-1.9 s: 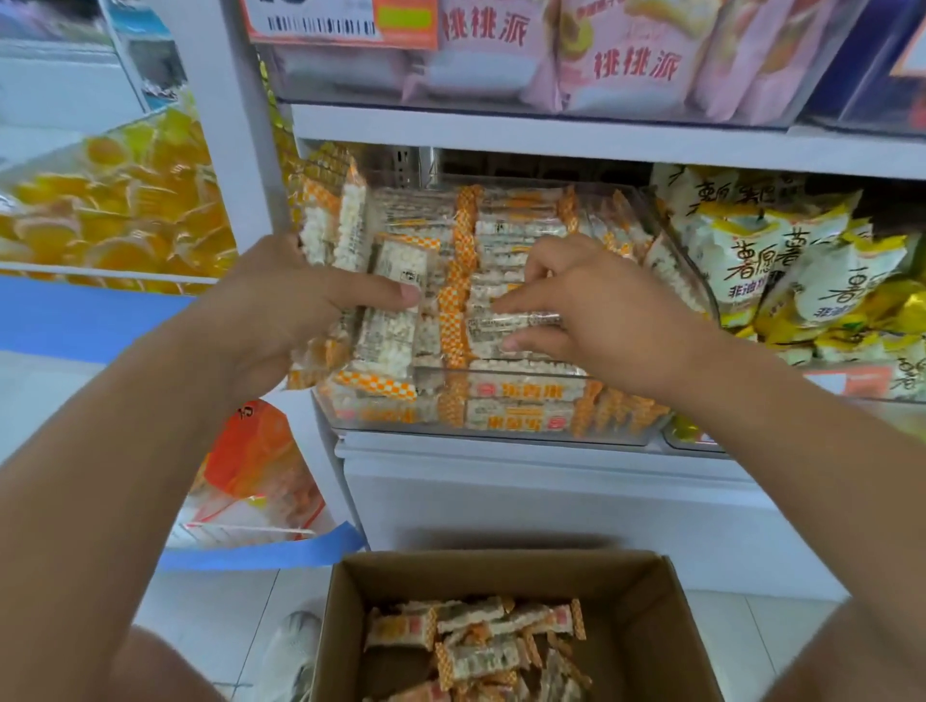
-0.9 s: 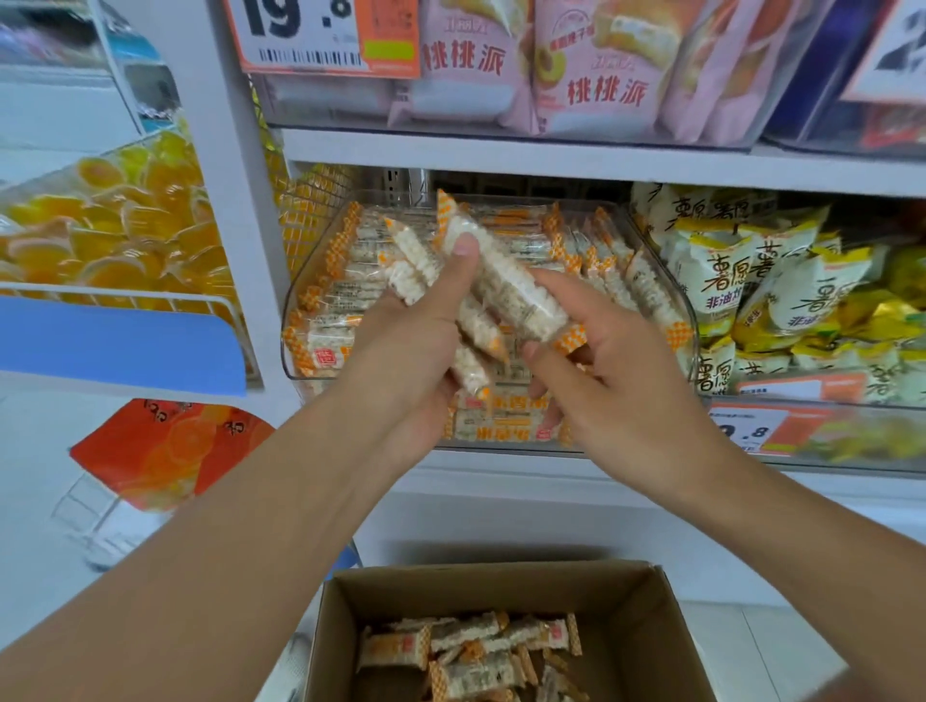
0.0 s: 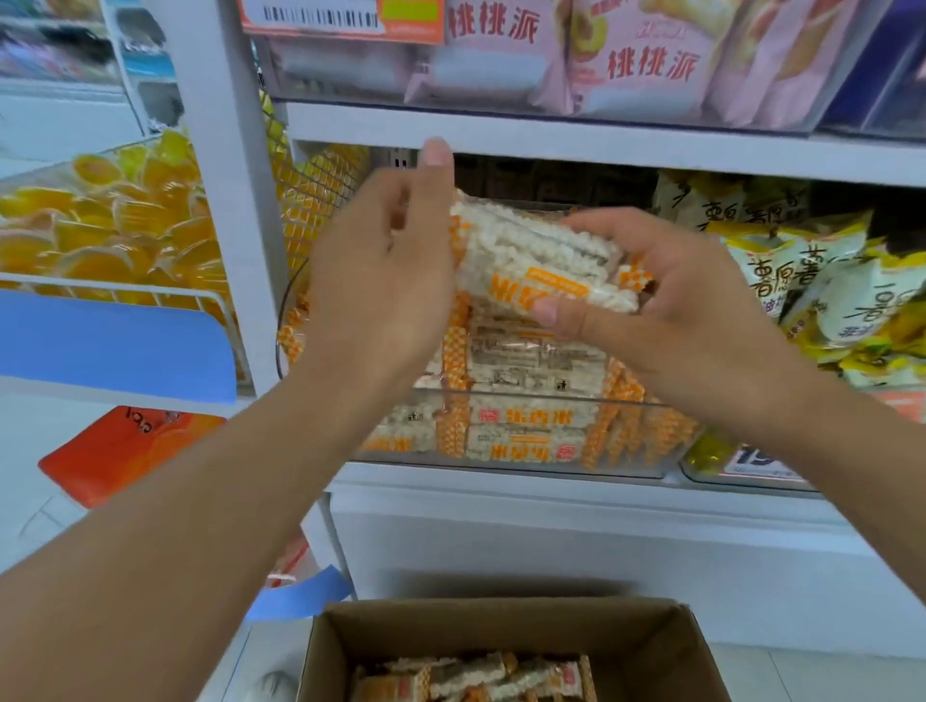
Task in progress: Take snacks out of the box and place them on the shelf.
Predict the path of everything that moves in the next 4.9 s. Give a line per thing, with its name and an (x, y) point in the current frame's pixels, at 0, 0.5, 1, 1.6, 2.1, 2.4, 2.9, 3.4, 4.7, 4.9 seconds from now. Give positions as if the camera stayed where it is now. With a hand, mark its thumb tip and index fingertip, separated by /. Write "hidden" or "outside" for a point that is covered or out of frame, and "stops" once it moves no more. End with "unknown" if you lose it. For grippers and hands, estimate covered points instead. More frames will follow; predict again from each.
bunch of orange-and-white rice bar packets: (538, 263) (436, 200) (411, 204) (410, 206) hidden hidden hidden hidden (411, 200) (411, 200)
bunch of orange-and-white rice bar packets: hidden hidden hidden hidden outside outside outside outside (798, 536) (838, 564)
left hand: (436, 135)/(445, 205) (419, 274)/(407, 267) (421, 275)/(413, 270) (423, 266)/(416, 263) (526, 433)/(466, 462) outside outside outside (625, 410)/(628, 416) (673, 453)/(669, 444)
right hand: (535, 302)/(546, 232) (430, 217)/(457, 172) (400, 220)/(419, 175) (434, 223)/(468, 162) (661, 451)/(646, 454) outside outside outside (638, 584)/(619, 382) (635, 607)/(636, 416)

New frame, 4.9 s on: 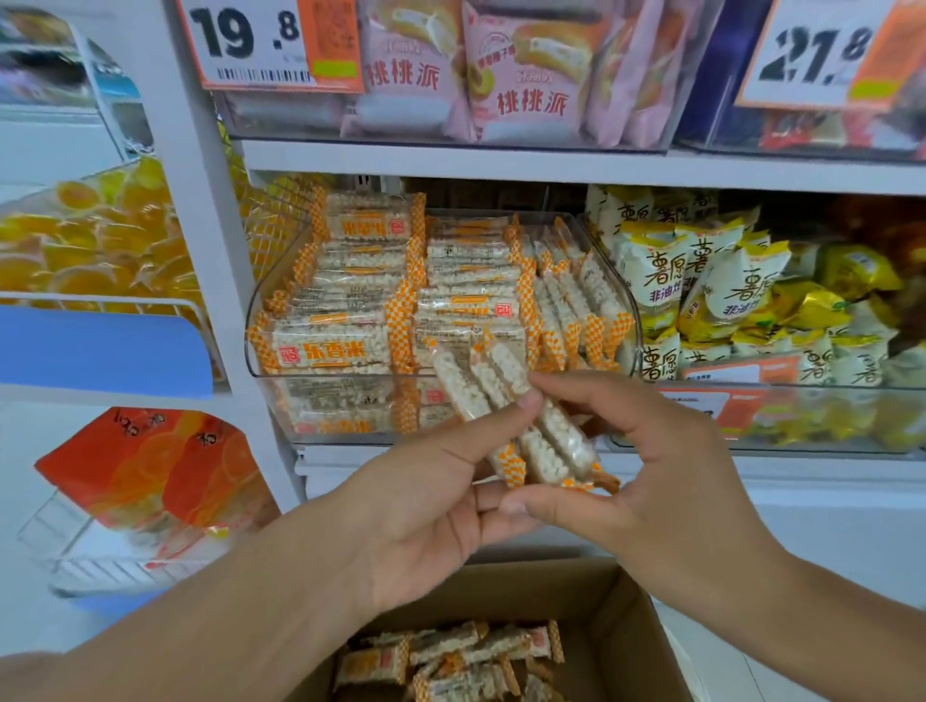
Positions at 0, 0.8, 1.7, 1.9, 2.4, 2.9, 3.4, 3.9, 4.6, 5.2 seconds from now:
bunch of orange-and-white rice bar packets: (514, 412) (419, 334) (434, 271) (426, 232) (351, 225) (339, 233) (343, 236) hidden hidden hidden
bunch of orange-and-white rice bar packets: hidden hidden hidden hidden hidden hidden hidden hidden outside (539, 602)
left hand: (545, 402)/(559, 402) (503, 332)/(524, 345) (336, 184)/(365, 237) (323, 254)/(310, 226) (341, 310)/(341, 275) (343, 306)/(343, 273) (344, 305)/(345, 279) (398, 680)/(386, 643) outside (515, 568)/(531, 582)
right hand: (504, 510)/(517, 377) (436, 441)/(488, 283) (468, 308)/(478, 243) (449, 247)/(465, 215) (355, 225)/(392, 198) (334, 246)/(391, 204) (352, 254)/(404, 201) (484, 599)/(493, 597) outside (532, 560)/(515, 579)

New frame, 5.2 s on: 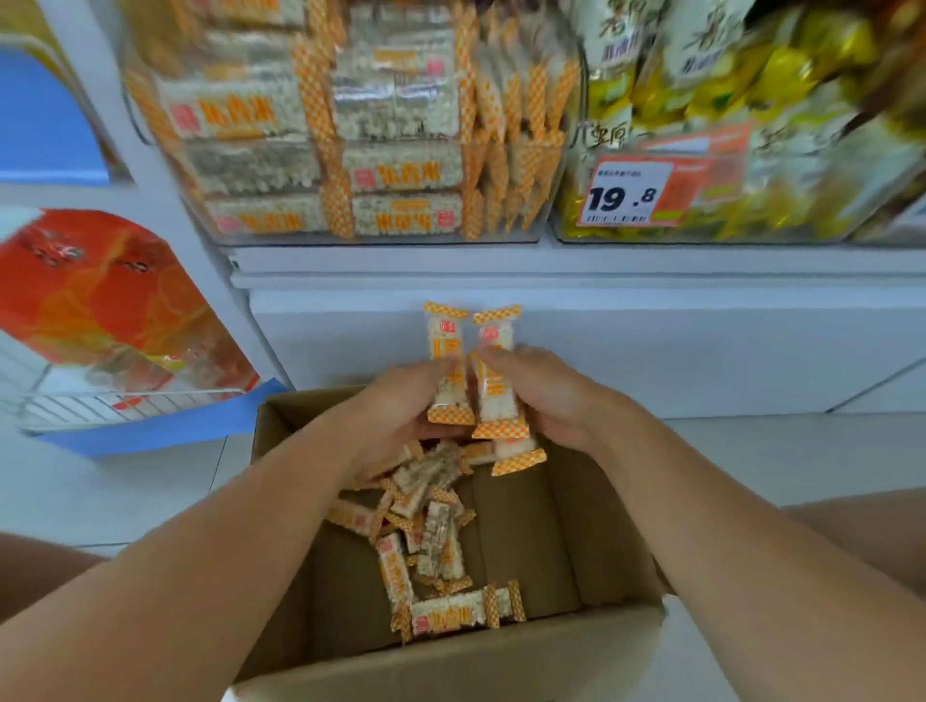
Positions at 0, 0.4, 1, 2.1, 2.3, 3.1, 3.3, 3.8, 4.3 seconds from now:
bunch of orange-and-white rice bar packets: (480, 384) (486, 208) (484, 131) outside outside (278, 26) (273, 18) outside hidden
left hand: (459, 357)/(475, 372) (442, 201)/(470, 199) (445, 73)/(481, 119) outside outside (235, 26)/outside (237, 7)/outside outside (333, 476)/(317, 462)
right hand: (473, 345)/(459, 366) (508, 104)/(467, 120) (478, 32)/(442, 50) outside outside (272, 16)/outside (268, 18)/outside outside (495, 493)/(497, 459)

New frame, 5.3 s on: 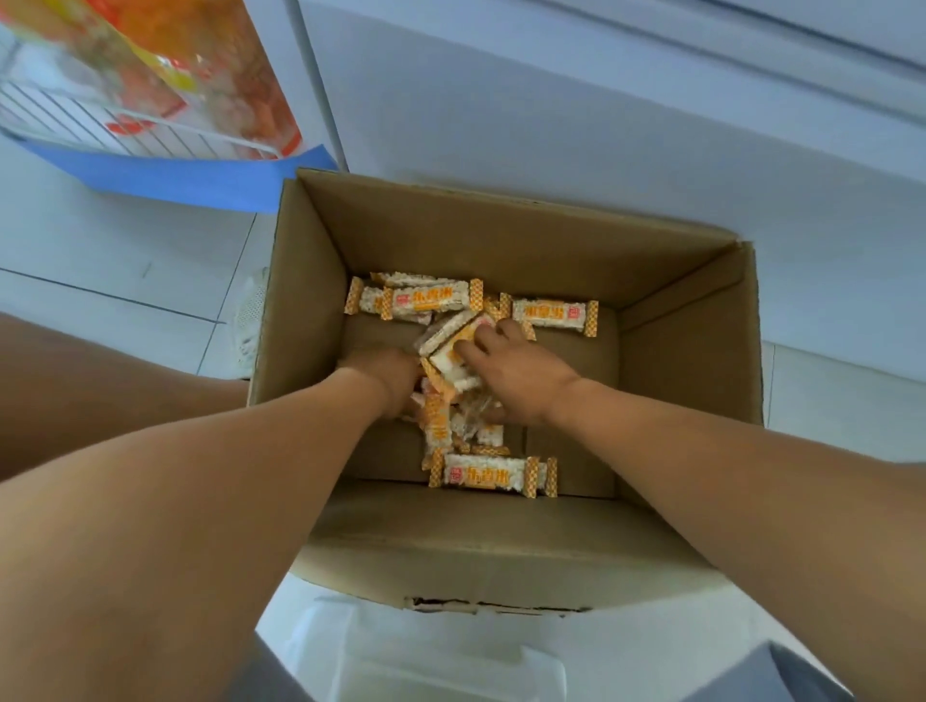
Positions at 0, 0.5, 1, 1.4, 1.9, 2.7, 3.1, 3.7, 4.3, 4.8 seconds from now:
bunch of orange-and-white rice bar packets: (451, 398) (498, 417) (773, 109) hidden hidden hidden hidden hidden hidden hidden
left hand: (428, 409)/(409, 381) (433, 380)/(430, 376) outside/(829, 3) unknown
right hand: (489, 406)/(464, 341) (509, 418)/(507, 419) (760, 65)/(643, 93) unknown

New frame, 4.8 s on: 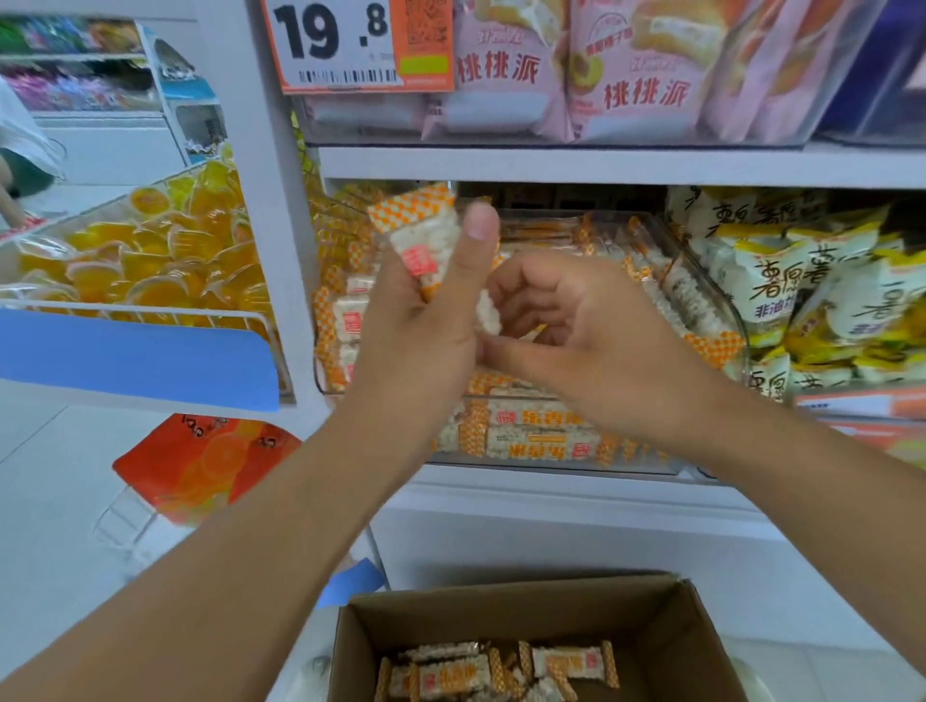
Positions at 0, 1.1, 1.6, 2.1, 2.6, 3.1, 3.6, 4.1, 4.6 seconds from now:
orange-and-white rice bar packet: (438, 261) (541, 207) (538, 208) (539, 209) (545, 216) stops
left hand: (486, 191)/(478, 268) (471, 320)/(458, 242) (474, 321)/(453, 250) (490, 322)/(473, 233) (598, 579)/(575, 550) outside/(441, 699) outside outside (715, 680)/(678, 561)
right hand: (461, 351)/(479, 320) (572, 192)/(561, 176) (561, 206)/(561, 167) (565, 211)/(578, 173) (710, 545)/(693, 533) outside/(579, 676) outside/(537, 699) outside (724, 556)/(657, 470)

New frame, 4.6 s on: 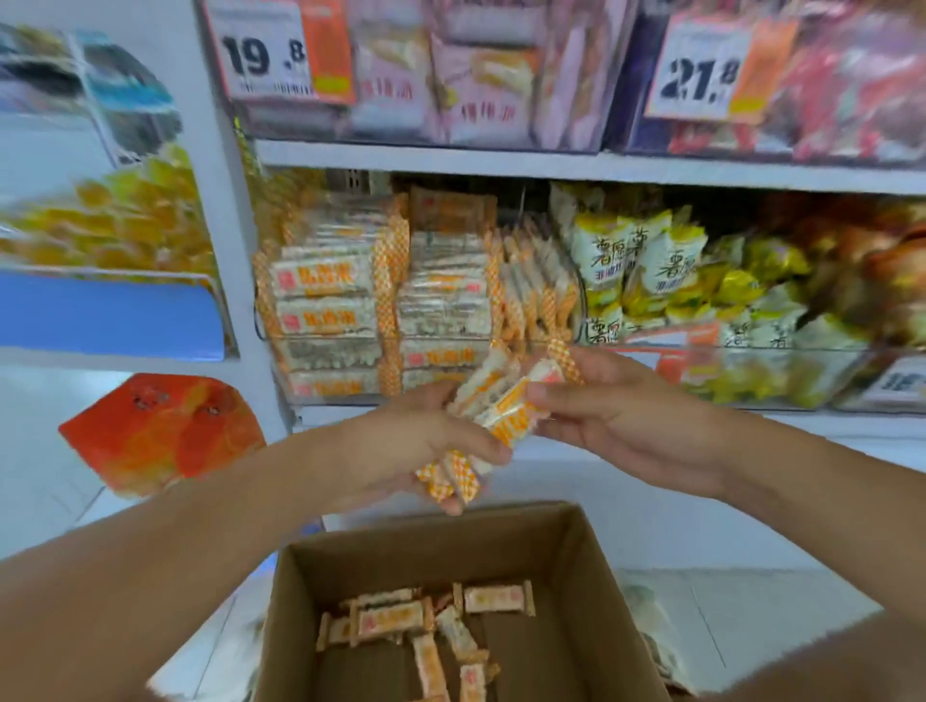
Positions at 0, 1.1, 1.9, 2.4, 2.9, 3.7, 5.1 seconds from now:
bunch of orange-and-white rice bar packets: (495, 412) (499, 301) (487, 313) (497, 315) (490, 289) (446, 203) (438, 210)
left hand: (518, 470)/(516, 424) (500, 263)/(502, 284) (451, 288)/(457, 291) (444, 275)/(472, 284) (443, 230)/(457, 227) (329, 277)/(343, 230) (343, 277)/(343, 213)
right hand: (527, 398)/(500, 363) (519, 318)/(515, 281) (478, 339)/(495, 242) (496, 363)/(504, 280) (496, 318)/(489, 263) (443, 212)/(454, 195) (426, 229)/(441, 177)

